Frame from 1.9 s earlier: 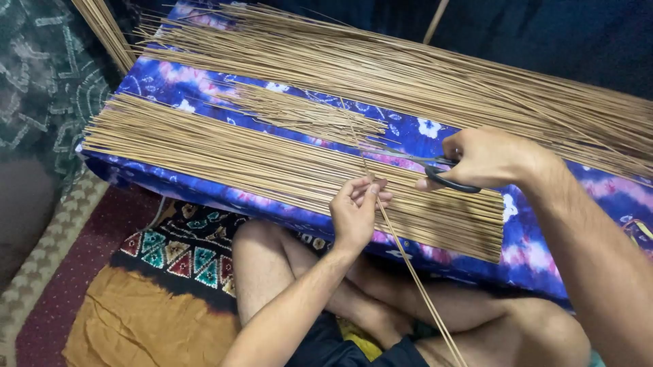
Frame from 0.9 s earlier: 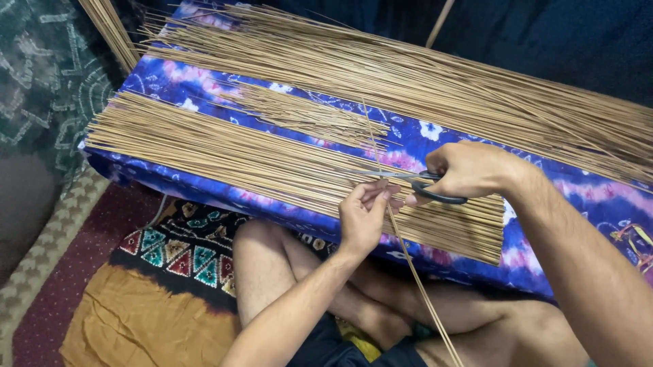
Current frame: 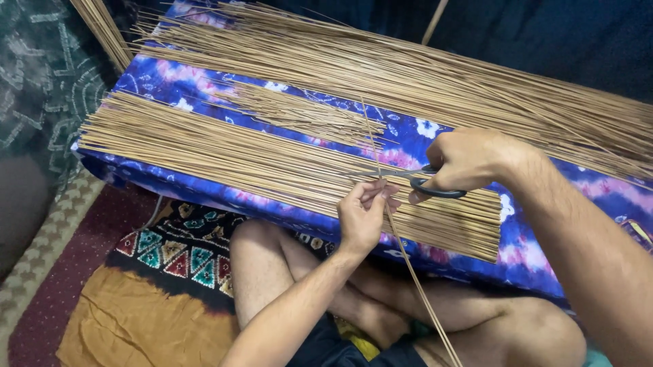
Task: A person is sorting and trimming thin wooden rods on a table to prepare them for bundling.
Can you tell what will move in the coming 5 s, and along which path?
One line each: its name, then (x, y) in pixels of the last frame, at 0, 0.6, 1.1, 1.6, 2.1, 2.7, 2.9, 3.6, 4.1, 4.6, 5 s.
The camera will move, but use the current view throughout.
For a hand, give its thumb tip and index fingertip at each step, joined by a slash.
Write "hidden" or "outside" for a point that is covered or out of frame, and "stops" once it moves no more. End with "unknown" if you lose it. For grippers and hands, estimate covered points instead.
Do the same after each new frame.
black-handled scissors: (412, 177) (427, 151) (447, 149) (444, 156) stops
pair of thin wooden rods: (406, 259) (422, 278) (420, 281) (451, 229) (481, 231) (525, 249) (493, 235) (375, 198) (298, 169) (292, 166) (298, 170)
left hand: (385, 193)/(386, 182) (388, 180)/(386, 172) (377, 183)/(374, 176) (325, 137)/(319, 133) (310, 144)/(262, 121) (376, 202)/(377, 203) (369, 201)/(370, 200) (369, 197)/(370, 194) (387, 190)/(388, 189) (393, 192)/(393, 192) (387, 199)/(392, 189)
right hand: (418, 195)/(445, 185) (427, 171)/(456, 163) (482, 166)/(472, 146) (428, 212)/(416, 228) (440, 217)/(442, 226) (462, 231)/(458, 233) (465, 229)/(462, 232) (473, 225)/(470, 228) (510, 230)/(499, 220) (510, 227)/(516, 219) (498, 231)/(505, 222)

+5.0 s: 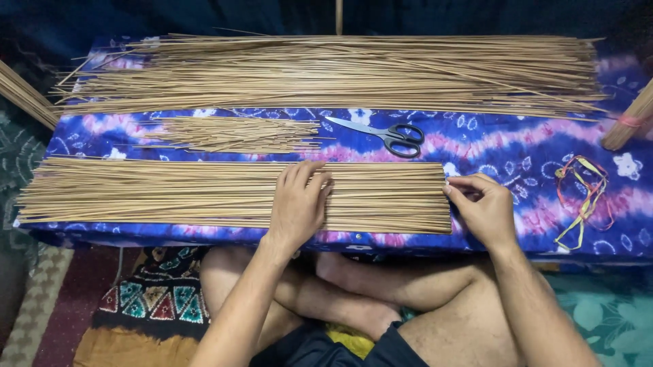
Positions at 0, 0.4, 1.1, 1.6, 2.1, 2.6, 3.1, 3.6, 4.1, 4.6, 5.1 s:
long thin wooden rod: hidden hidden hidden hidden hidden hidden hidden (330, 33) (351, 62) (346, 158) (286, 184)
left hand: (328, 189)/(329, 179) (329, 203)/(322, 173) (328, 204)/(321, 175) outside/(320, 341) (351, 360)/(354, 360) (342, 204)/(346, 200) (338, 51)/(335, 49) (337, 40)/(333, 37) (331, 67)/(336, 73) (273, 163)/(280, 168) (337, 186)/(341, 192)
right hand: (445, 192)/(448, 182) (419, 219)/(450, 178) (414, 226)/(452, 182) (425, 220)/(457, 181) (427, 206)/(455, 170) (403, 145)/(405, 123) (390, 82)/(393, 76) (386, 71)/(392, 64) (374, 87)/(364, 62) (419, 157)/(418, 153) (399, 192)/(396, 186)

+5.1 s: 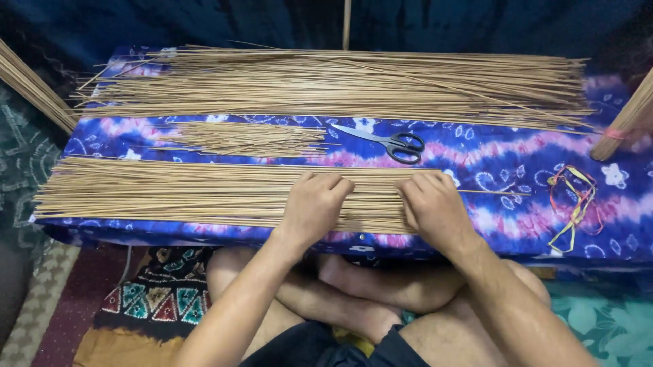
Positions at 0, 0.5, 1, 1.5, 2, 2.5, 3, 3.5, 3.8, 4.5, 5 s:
long thin wooden rod: (296, 185) (229, 179) (230, 174) (235, 177) (238, 178) (239, 177) (240, 173) (240, 173) (238, 181) (231, 202) (227, 205)
left hand: (345, 187)/(348, 193) (341, 185)/(342, 188) (351, 174)/(351, 180) (343, 182)/(341, 183) (342, 191)/(340, 186) (344, 187)/(342, 185) (344, 180)/(344, 178) (349, 176)/(346, 179) (339, 185)/(351, 185) (350, 198)/(352, 202) (364, 207)/(362, 212)
right hand: (403, 194)/(400, 189) (414, 192)/(411, 188) (455, 186)/(448, 178) (449, 190)/(446, 185) (453, 185)/(451, 182) (455, 185)/(452, 180) (456, 182)/(453, 178) (453, 190)/(449, 186) (464, 190)/(465, 179) (458, 201)/(470, 182) (390, 215)/(381, 206)

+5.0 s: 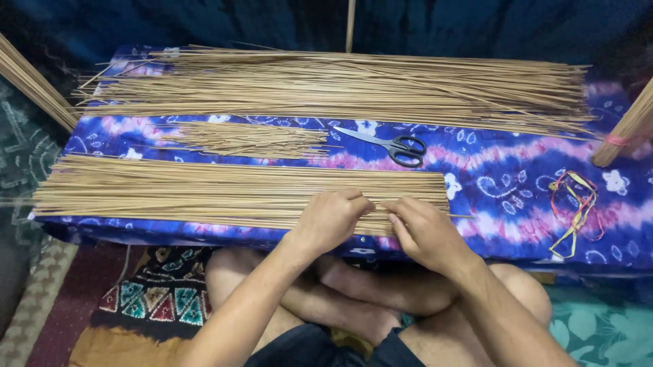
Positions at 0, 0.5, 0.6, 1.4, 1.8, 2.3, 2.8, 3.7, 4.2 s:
long thin wooden rod: (230, 204) (255, 204) (275, 206) (351, 210) (400, 206) (401, 228) (393, 224) (380, 212) (369, 215)
left hand: (366, 208)/(364, 214) (338, 205)/(333, 208) (356, 209)/(349, 213) (364, 218)/(357, 216) (324, 201)/(325, 194) (356, 218)/(354, 205) (356, 212)/(355, 202) (326, 184)/(328, 173) (325, 172)/(324, 165)
right hand: (392, 217)/(383, 208) (412, 216)/(408, 212) (386, 223)/(382, 219) (373, 230)/(372, 226) (422, 224)/(409, 215) (389, 230)/(376, 221) (383, 236)/(378, 228) (402, 223)/(380, 215) (387, 229)/(367, 217)

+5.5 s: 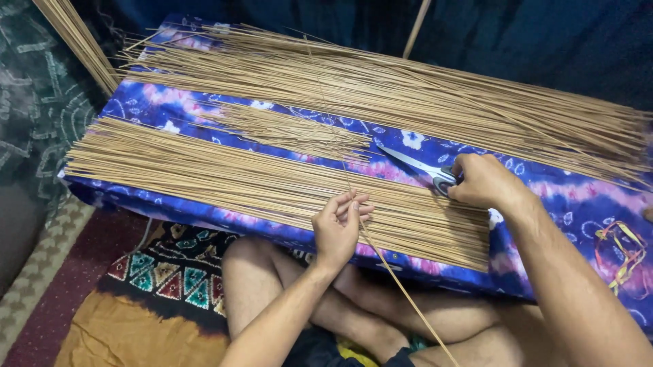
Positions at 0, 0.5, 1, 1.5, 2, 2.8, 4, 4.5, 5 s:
black-handled scissors: (431, 171) (416, 197) (392, 201) (393, 200) (392, 201) (399, 196) (451, 167) (446, 171) (446, 171)
long thin wooden rod: (360, 224) (363, 224) (363, 224) (364, 224) (364, 226) (398, 291) (403, 282) (433, 260) (467, 227)
left hand: (355, 204)/(355, 191) (357, 209)/(358, 196) (357, 209)/(361, 199) (358, 209)/(363, 198) (358, 209)/(361, 197) (360, 208)/(363, 197) (350, 199)/(350, 191) (316, 164)/(312, 155) (238, 156)/(233, 150)
right hand: (452, 193)/(457, 178) (418, 223)/(451, 218) (396, 226)/(428, 216) (404, 224)/(433, 217) (392, 228)/(431, 220) (401, 217)/(430, 210) (488, 182)/(479, 168) (400, 226)/(397, 241) (445, 223)/(438, 222)

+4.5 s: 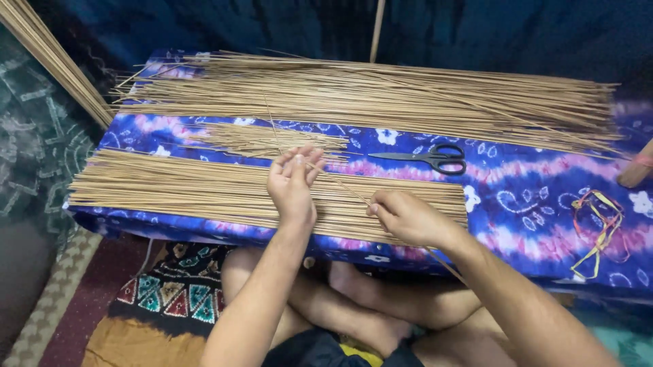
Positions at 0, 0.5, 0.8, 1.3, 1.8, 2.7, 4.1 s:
long thin wooden rod: (413, 236) (444, 203) (453, 206) (437, 201) (359, 196) (274, 170) (279, 153)
left hand: (296, 159)/(291, 152) (225, 160)/(220, 156) (326, 177)/(329, 166) (349, 188)/(345, 188) (383, 199)/(376, 199) (370, 177)/(362, 179) (447, 191)/(438, 194)
right hand: (378, 207)/(377, 222) (421, 200)/(415, 201) (408, 201)/(413, 207) (431, 207)/(432, 211) (404, 211)/(409, 215) (469, 194)/(463, 188) (471, 198)/(469, 195)

